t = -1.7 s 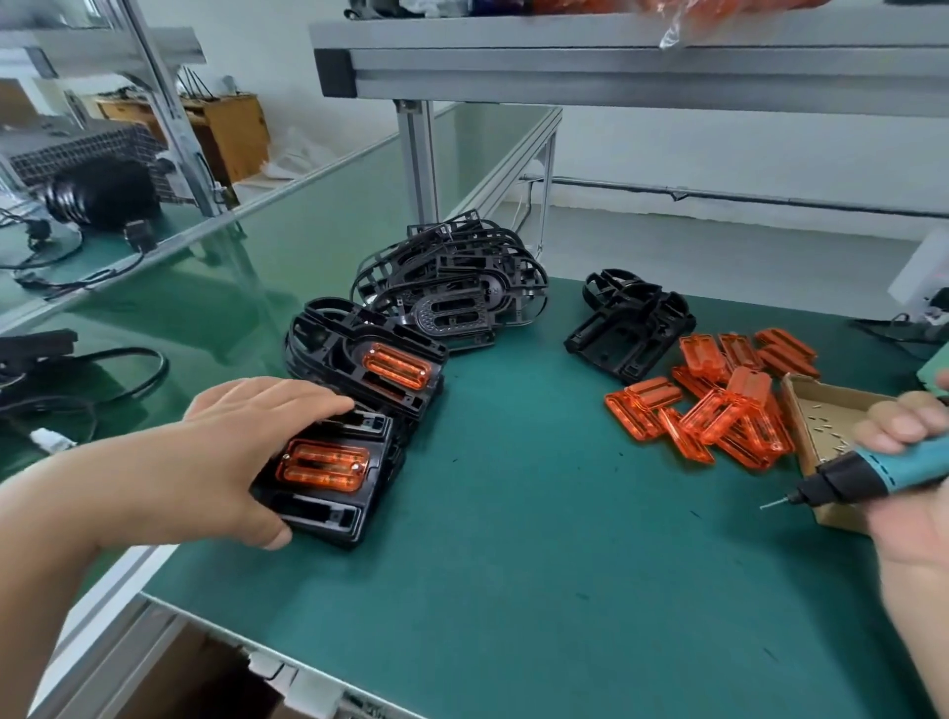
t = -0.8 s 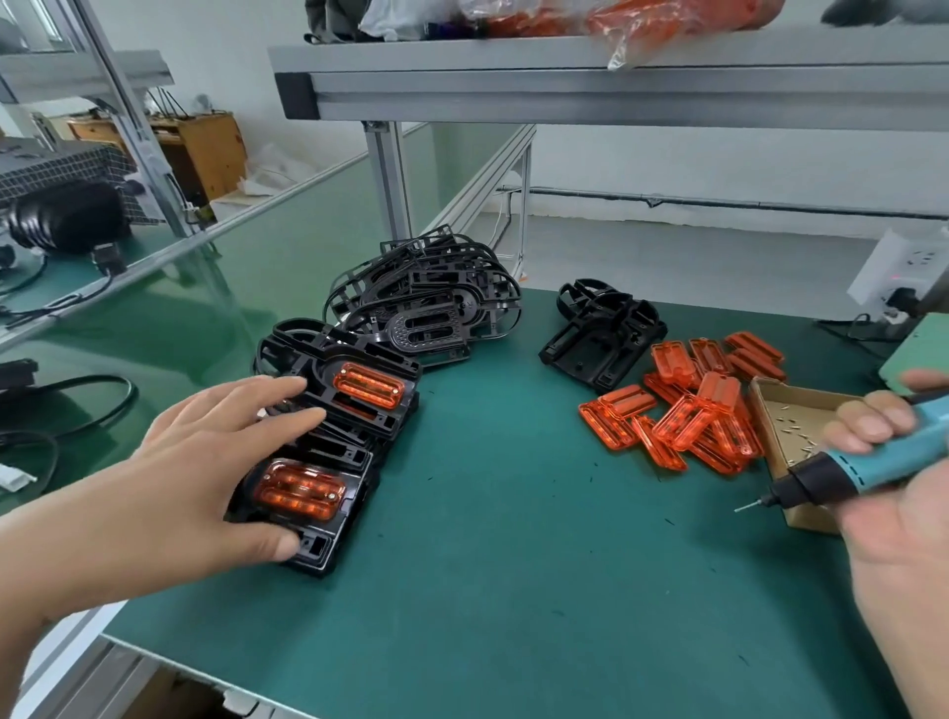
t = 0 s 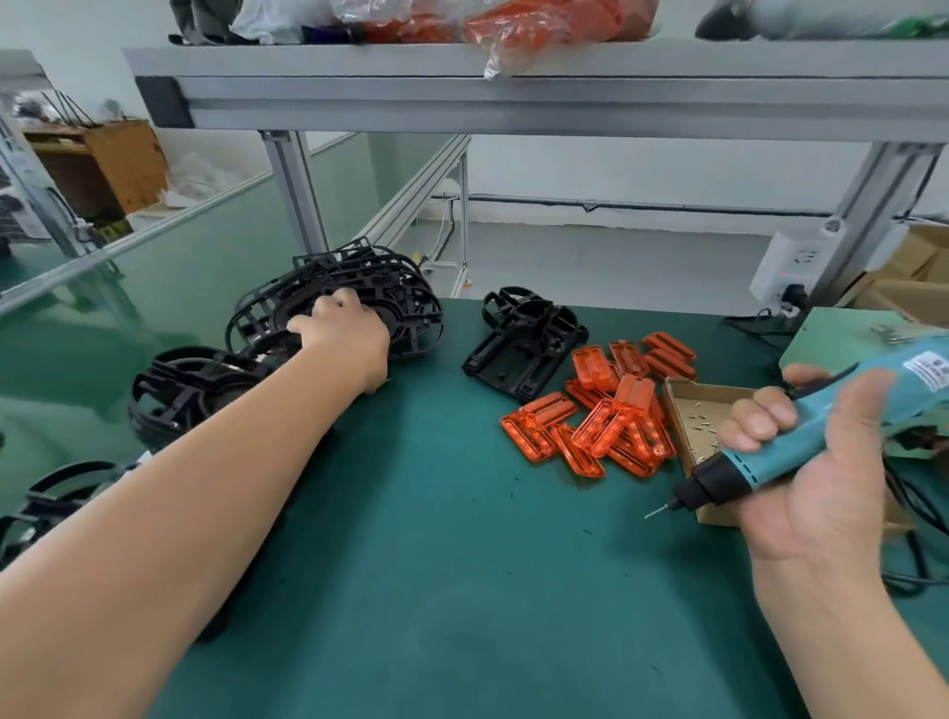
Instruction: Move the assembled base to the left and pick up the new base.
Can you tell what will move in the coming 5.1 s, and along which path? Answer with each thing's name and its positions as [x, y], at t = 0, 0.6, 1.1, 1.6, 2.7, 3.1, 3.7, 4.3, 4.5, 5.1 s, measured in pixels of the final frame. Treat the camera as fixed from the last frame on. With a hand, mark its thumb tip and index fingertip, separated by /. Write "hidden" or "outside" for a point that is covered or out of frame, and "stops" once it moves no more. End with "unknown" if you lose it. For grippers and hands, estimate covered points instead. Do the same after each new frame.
teal electric screwdriver: [816, 427] [815, 424] [823, 425] [823, 427] [828, 422] [823, 427] [808, 433] [794, 438] [794, 437] [817, 429]
black base with orange reflector: [255, 371] [255, 371] [255, 371] [255, 371] [255, 371] [255, 371] [333, 470] [210, 398] [222, 410] [225, 412]
black plastic base frame: [334, 323] [418, 343] [500, 395] [535, 545] [566, 550] [571, 567] stops
left hand: [359, 380]/[347, 321] [418, 338]/[422, 320] [508, 378]/[526, 355] [552, 467]/[570, 463] [586, 643]/[624, 627] [571, 622]/[603, 565] [309, 528]/[386, 415] [226, 463]/[276, 339] [232, 473]/[285, 352] [381, 436]/[390, 380]
right hand: [880, 370]/[795, 377] [880, 368]/[794, 377] [879, 367]/[797, 376] [878, 368]/[796, 380] [859, 356]/[789, 378] [864, 359]/[797, 380] [847, 359]/[784, 382] [842, 366]/[781, 379] [839, 370]/[781, 383] [854, 360]/[789, 380]

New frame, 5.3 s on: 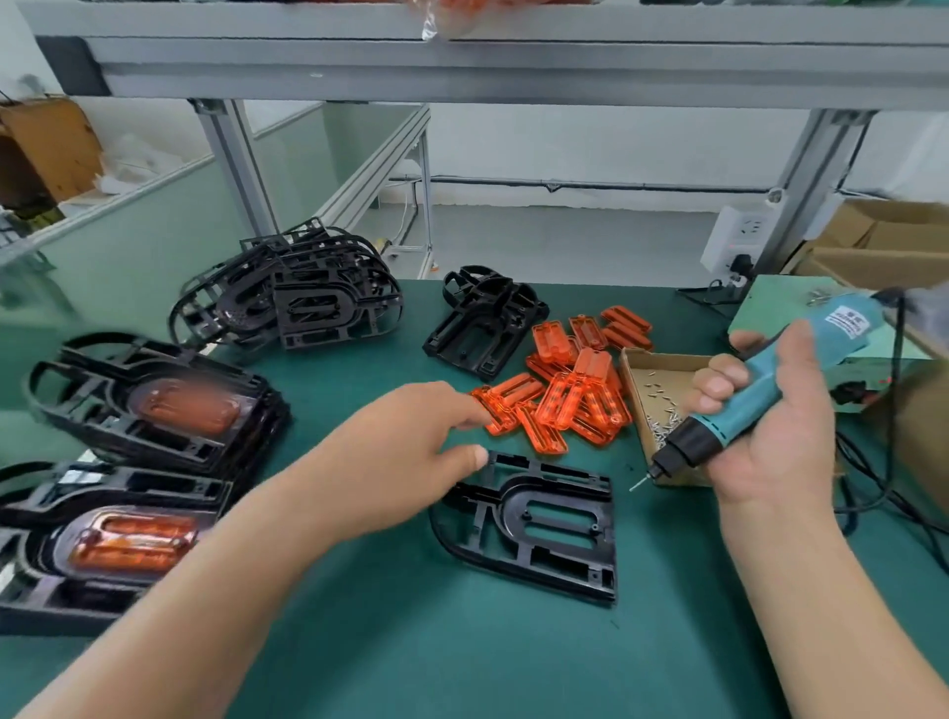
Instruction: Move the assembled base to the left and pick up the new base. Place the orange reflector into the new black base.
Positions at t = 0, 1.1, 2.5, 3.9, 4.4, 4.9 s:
orange reflector: [560, 400] [569, 386] [559, 506] [576, 559] [569, 564] [566, 564]
left hand: [483, 448]/[492, 415] [570, 401]/[564, 390] [542, 487]/[605, 466] [567, 550]/[587, 506] [559, 563]/[577, 552] [561, 557]/[569, 553]

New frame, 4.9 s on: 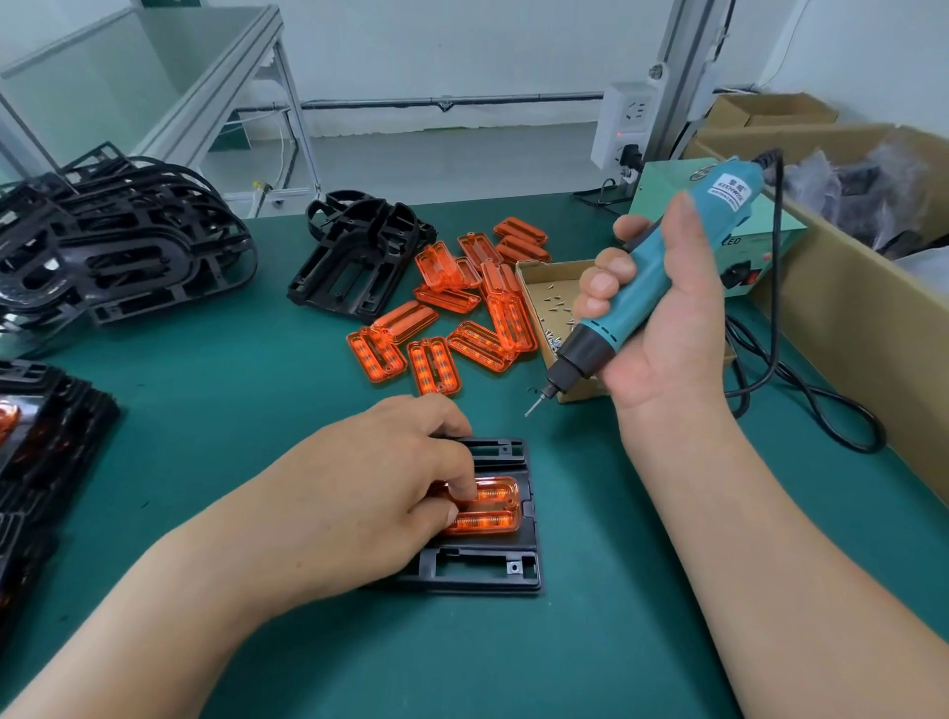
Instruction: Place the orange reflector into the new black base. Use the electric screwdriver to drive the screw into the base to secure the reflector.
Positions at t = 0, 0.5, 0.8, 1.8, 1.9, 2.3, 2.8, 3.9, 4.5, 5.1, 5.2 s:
teal electric screwdriver: [654, 279] [652, 278] [653, 277] [505, 382] [500, 377] [488, 385] [548, 322] [689, 281] [693, 278] [672, 280] [652, 284]
black plastic base frame: [442, 526] [443, 536] [448, 539] [374, 505] [374, 497] [392, 500] [412, 525] [434, 529] stops
orange reflector: [474, 506] [477, 523] [477, 523] [421, 476] [418, 466] [432, 466] [457, 507] [476, 512] stops
left hand: [463, 503]/[473, 496] [474, 511]/[481, 510] [494, 502]/[504, 432] [435, 459]/[412, 441] [430, 450]/[407, 430] [432, 441]/[421, 430] [471, 477]/[470, 449] [581, 307]/[573, 305] [559, 325]/[561, 331] [510, 319]/[507, 324] [465, 343]/[454, 344]
right hand: [669, 206]/[619, 236] [667, 205]/[618, 236] [671, 202]/[622, 234] [460, 413]/[480, 390] [442, 404]/[465, 381] [444, 431]/[452, 382] [498, 322]/[507, 306] [686, 218]/[659, 238] [692, 216]/[668, 234] [664, 221]/[643, 233] [643, 225]/[622, 238]

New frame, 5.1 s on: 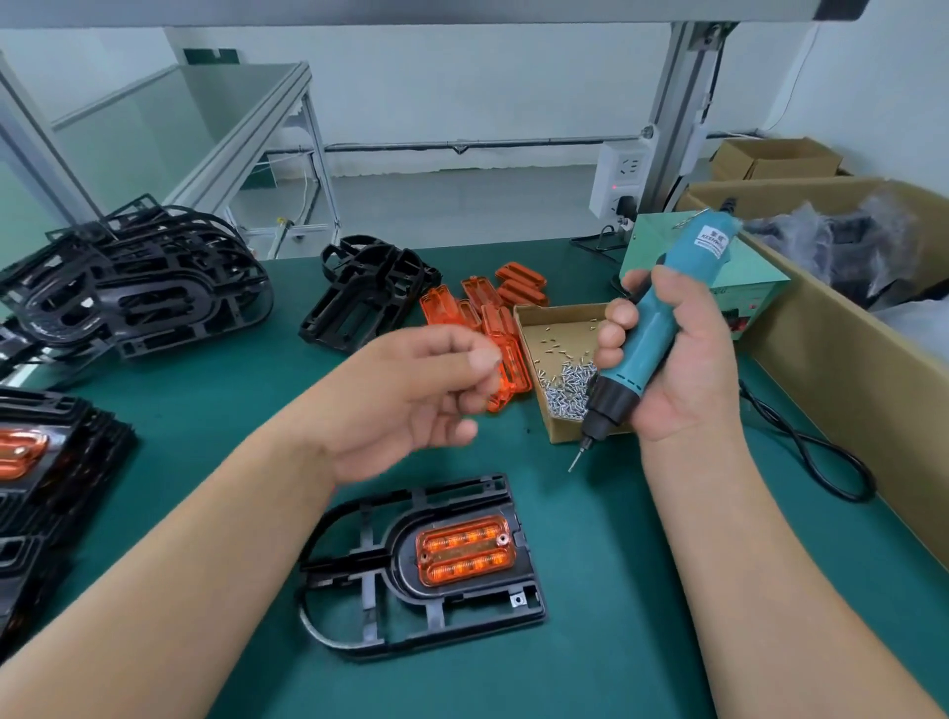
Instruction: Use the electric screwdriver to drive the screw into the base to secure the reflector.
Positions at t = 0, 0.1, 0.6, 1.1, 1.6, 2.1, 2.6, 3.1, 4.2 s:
teal electric screwdriver: [655, 331] [636, 334] [655, 322] [660, 318] [650, 314] [627, 331] [609, 339] [570, 338] [553, 346]
small silver screw: hidden hidden [474, 413] [501, 441] [497, 451] [505, 464] [517, 499] [507, 535] [499, 540]
left hand: [499, 366]/[496, 371] [455, 388]/[446, 389] [453, 432]/[449, 420] [474, 450]/[489, 456] [477, 457]/[481, 471] [484, 462]/[482, 488] [467, 469]/[461, 449] [482, 534]/[458, 469] [477, 534]/[453, 478]
right hand: [647, 276]/[627, 287] [626, 280]/[606, 291] [673, 259]/[636, 275] [686, 253]/[647, 271] [647, 258]/[621, 276] [626, 272]/[595, 295] [595, 281]/[573, 305] [535, 307]/[523, 331] [472, 393]/[452, 391]

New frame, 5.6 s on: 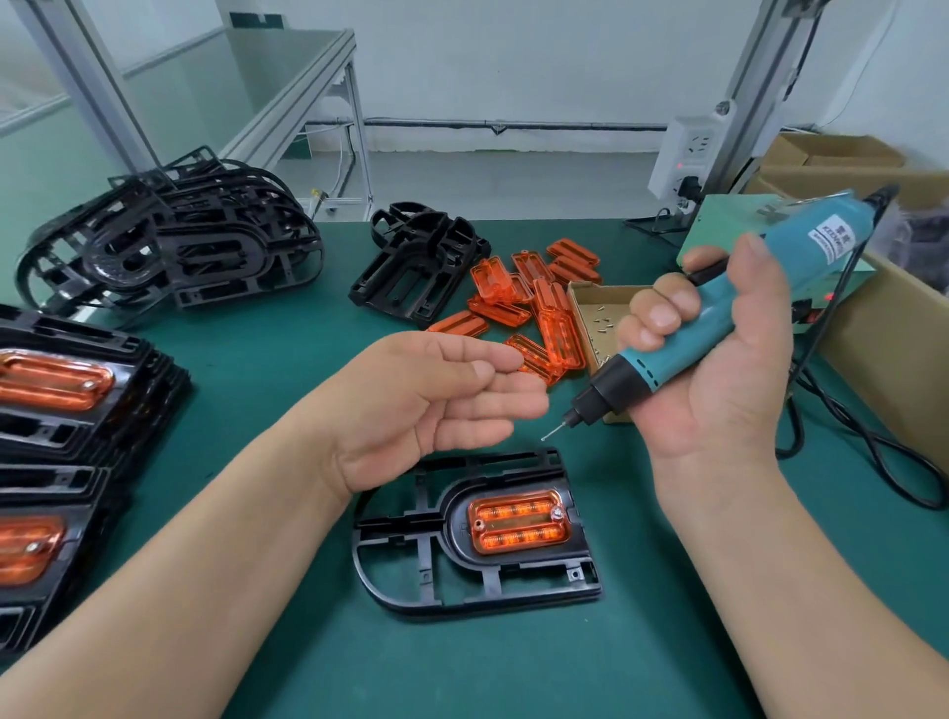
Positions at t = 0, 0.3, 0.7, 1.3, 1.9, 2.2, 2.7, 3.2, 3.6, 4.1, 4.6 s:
teal electric screwdriver: [722, 308] [725, 311] [735, 309] [730, 311] [706, 314] [708, 311] [701, 307] [689, 309] [658, 323] [617, 322] [597, 317]
small silver screw: hidden hidden [541, 421] [538, 415] [532, 416] [531, 416] [529, 420] [530, 425] [507, 470] [478, 517] [460, 532]
left hand: [486, 377]/[511, 372] [529, 370]/[519, 404] [520, 419]/[540, 417] [521, 413]/[526, 412] [535, 426]/[529, 402] [533, 426]/[527, 405] [525, 429]/[527, 410] [524, 431]/[536, 409] [490, 412]/[506, 399] [479, 486]/[489, 457] [486, 486]/[480, 474]
right hand: [726, 244]/[688, 270] [763, 240]/[704, 266] [762, 239]/[709, 265] [756, 242]/[704, 268] [715, 249]/[676, 275] [711, 247]/[676, 274] [699, 244]/[664, 272] [696, 246]/[654, 276] [659, 255]/[622, 287] [584, 284]/[559, 317] [540, 330]/[500, 328]

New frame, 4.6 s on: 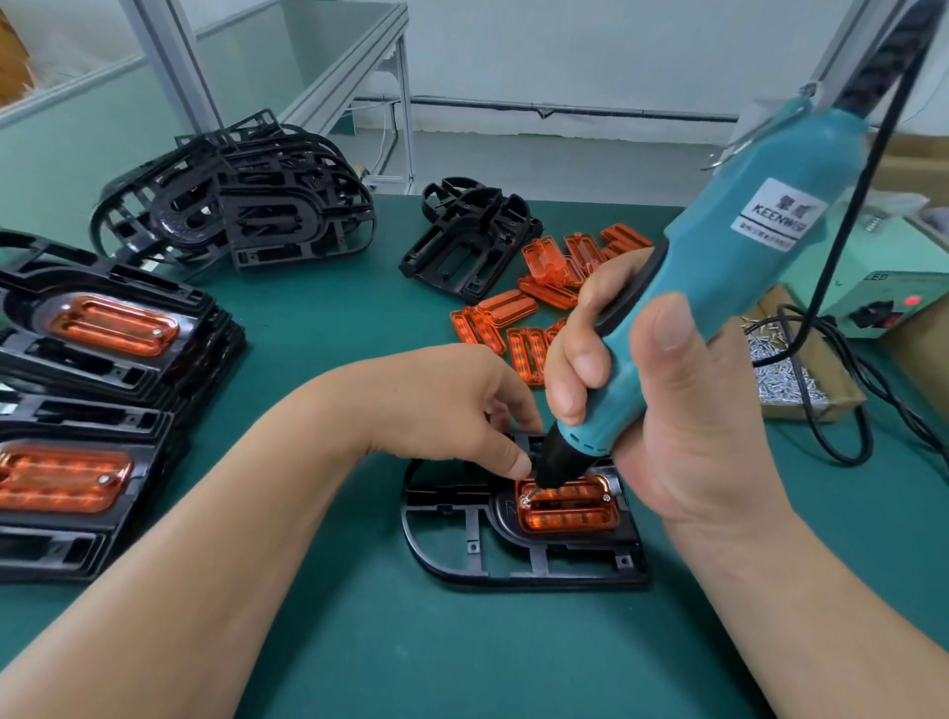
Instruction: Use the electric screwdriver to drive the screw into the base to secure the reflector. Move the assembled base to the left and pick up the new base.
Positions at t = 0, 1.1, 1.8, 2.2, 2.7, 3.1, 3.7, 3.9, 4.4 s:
teal electric screwdriver: [697, 289] [680, 291] [799, 293] [786, 290] hidden hidden hidden hidden hidden
black plastic base frame: [523, 513] [525, 514] [533, 517] [519, 503] hidden hidden hidden hidden [89, 464]
orange reflector: [566, 504] [566, 504] [575, 507] [571, 491] hidden hidden hidden hidden [138, 456]
small silver screw: [608, 498] [608, 498] [609, 502] [599, 489] hidden hidden hidden hidden [191, 455]
left hand: [536, 465]/[533, 451] [533, 463]/[530, 450] [585, 614]/[557, 464] [543, 556]/[545, 460] unknown
right hand: [641, 296]/[578, 299] [632, 304]/[540, 294] [884, 234]/[777, 243] [861, 226]/[757, 242] unknown

